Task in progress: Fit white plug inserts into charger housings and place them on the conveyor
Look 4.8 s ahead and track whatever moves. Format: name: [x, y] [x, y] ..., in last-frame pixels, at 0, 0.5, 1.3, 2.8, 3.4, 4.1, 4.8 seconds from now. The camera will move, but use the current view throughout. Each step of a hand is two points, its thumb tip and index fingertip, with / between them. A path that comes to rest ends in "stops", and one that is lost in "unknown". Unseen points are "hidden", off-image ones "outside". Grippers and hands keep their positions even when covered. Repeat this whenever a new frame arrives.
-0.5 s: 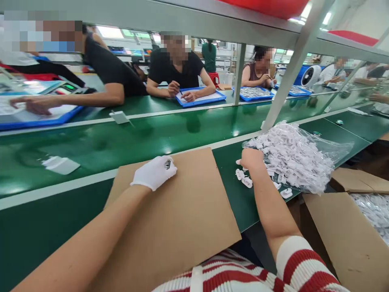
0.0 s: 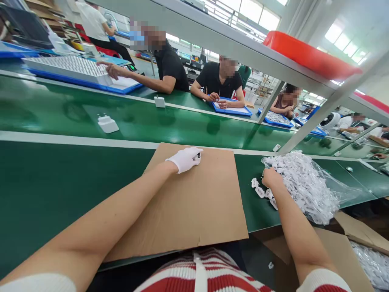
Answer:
white charger housing: hidden [187, 159] [187, 159] [189, 163] [208, 158] [211, 161] [211, 164]
white charger housing: [197, 157] [216, 162] [217, 155] [90, 116] stops
white plug insert: hidden [229, 156] [218, 158] [85, 109] stops
white plug insert: hidden hidden hidden [234, 152] [233, 157] [221, 153] [214, 156]
left hand: [198, 162]/[201, 151] [217, 168]/[216, 164] [219, 167]/[218, 163] [186, 167]/[202, 159] [212, 157]/[211, 156] [218, 168]/[215, 166] [215, 168]/[212, 166]
right hand: [266, 179]/[265, 175] [228, 158]/[227, 155] [222, 163]/[217, 164] [221, 162]/[220, 154] [217, 164]/[219, 160] [221, 165]/[214, 161] [222, 167]/[214, 164]

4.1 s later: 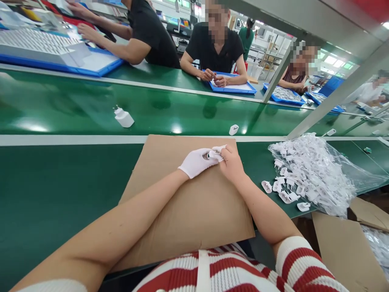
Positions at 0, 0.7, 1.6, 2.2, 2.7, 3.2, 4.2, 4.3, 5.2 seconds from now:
white charger housing: [208, 156] [208, 160] [173, 124] [147, 120] stops
white charger housing: [233, 130] [233, 130] [233, 130] [196, 125] [209, 150] [209, 159] [213, 160] [213, 161] [193, 131]
white plug insert: [215, 153] [204, 161] [150, 116] [118, 111] stops
white plug insert: hidden hidden [255, 168] [224, 160] [219, 167] [224, 157] [221, 158] [221, 159] [195, 126]
left hand: [219, 160]/[215, 158] [215, 160]/[212, 157] [186, 124]/[184, 126] [201, 129]/[202, 127] [212, 153]/[213, 153] [216, 165]/[215, 158] [220, 165]/[216, 166] [220, 166]/[216, 166] [200, 133]/[197, 136]
right hand: [222, 157]/[214, 153] [223, 159]/[214, 156] [262, 169]/[255, 163] [227, 162]/[225, 157] [219, 171]/[217, 167] [222, 156]/[222, 151] [224, 160]/[218, 161] [226, 161]/[220, 163] [237, 159]/[236, 153]

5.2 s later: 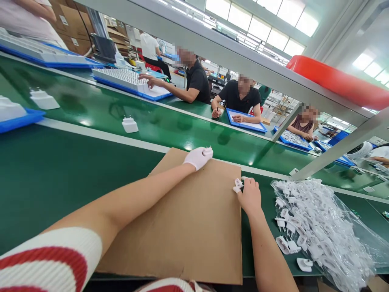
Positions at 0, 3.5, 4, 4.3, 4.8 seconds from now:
white charger housing: [207, 153] [110, 118] stops
white plug insert: [209, 149] [106, 110] stops
white plug insert: [238, 186] hidden hidden hidden [229, 181]

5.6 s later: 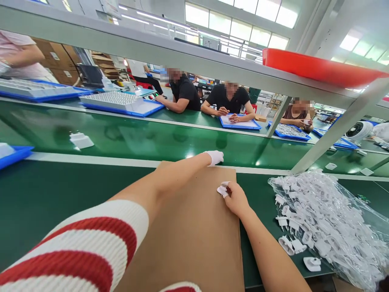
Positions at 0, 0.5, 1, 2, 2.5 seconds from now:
white charger housing: [221, 157] [217, 186] [212, 188] [212, 186] [214, 188]
white plug insert: [222, 191] [230, 185] [220, 187] stops
left hand: [219, 162]/[222, 160] [221, 190]/[213, 188] [224, 193]/[219, 191] [224, 192]/[216, 193] [221, 192]/[220, 190]
right hand: [224, 193]/[220, 188] [227, 182]/[229, 178] [224, 188]/[218, 185] [226, 190]/[219, 188] [226, 192]/[219, 190]

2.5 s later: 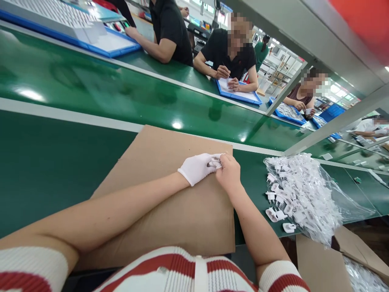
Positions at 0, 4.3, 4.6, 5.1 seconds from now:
clear plastic bag of plug inserts: [305, 193] [298, 176] [297, 177] [295, 178]
left hand: [216, 166]/[214, 164] [223, 164]/[222, 161] stops
right hand: [222, 168]/[215, 165] [330, 157]/[327, 159] unknown

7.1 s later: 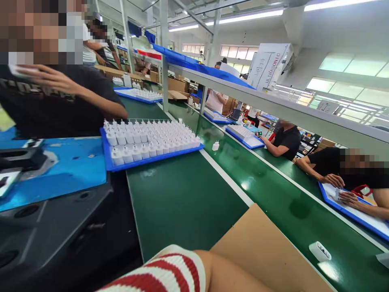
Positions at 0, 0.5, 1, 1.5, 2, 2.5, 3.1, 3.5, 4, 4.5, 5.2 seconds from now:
white charger housing: [320, 251] [320, 251] [320, 251] [314, 250] outside outside outside [337, 263] outside stops
white charger housing: [384, 260] [384, 260] [384, 260] [384, 260] [384, 260] [384, 260] [384, 260] [384, 260] outside outside outside
white plug insert: hidden outside outside hidden hidden outside outside [352, 268] outside stops
left hand: [295, 248]/[293, 237] outside/[333, 291] [311, 249]/[296, 217] [312, 257]/[313, 253] outside outside outside [307, 239]/[298, 229] [344, 288]/[337, 274] [347, 290]/[342, 276] [323, 285]/[326, 272]

